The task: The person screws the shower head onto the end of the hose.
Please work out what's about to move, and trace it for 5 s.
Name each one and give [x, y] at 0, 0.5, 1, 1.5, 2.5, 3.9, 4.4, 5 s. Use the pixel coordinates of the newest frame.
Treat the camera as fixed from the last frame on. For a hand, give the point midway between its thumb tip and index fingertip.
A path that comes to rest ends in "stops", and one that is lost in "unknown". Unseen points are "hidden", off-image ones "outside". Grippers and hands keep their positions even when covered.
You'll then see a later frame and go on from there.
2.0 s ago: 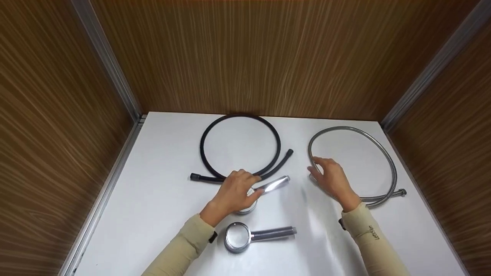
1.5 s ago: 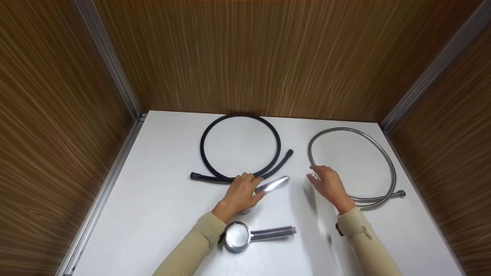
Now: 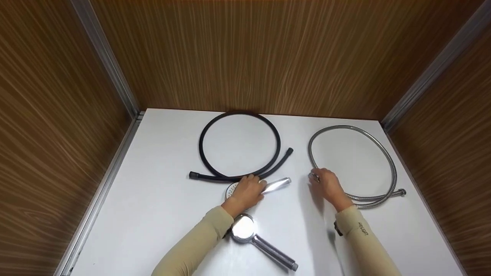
shower head with white perforated face: [252, 192] [252, 191] [251, 192] [250, 190] [245, 181] [241, 179] [239, 177] [238, 176]
left hand: [267, 189] [266, 189] [267, 188] [268, 182] [271, 175] stops
right hand: [315, 173] [314, 176] [313, 177] [314, 176] [298, 173] [291, 177] stops

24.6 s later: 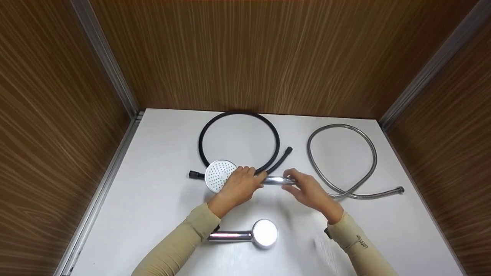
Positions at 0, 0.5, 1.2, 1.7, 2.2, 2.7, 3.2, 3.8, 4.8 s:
shower head with white perforated face: [235, 177] [235, 177] [235, 178] [235, 181] [235, 188] [235, 194] [234, 198] stops
left hand: [268, 179] [268, 178] [267, 179] [266, 182] [265, 189] [262, 196] [262, 200] [262, 201] [262, 194]
right hand: [287, 180] [287, 180] [287, 180] [286, 183] [284, 190] [283, 197] [281, 200] stops

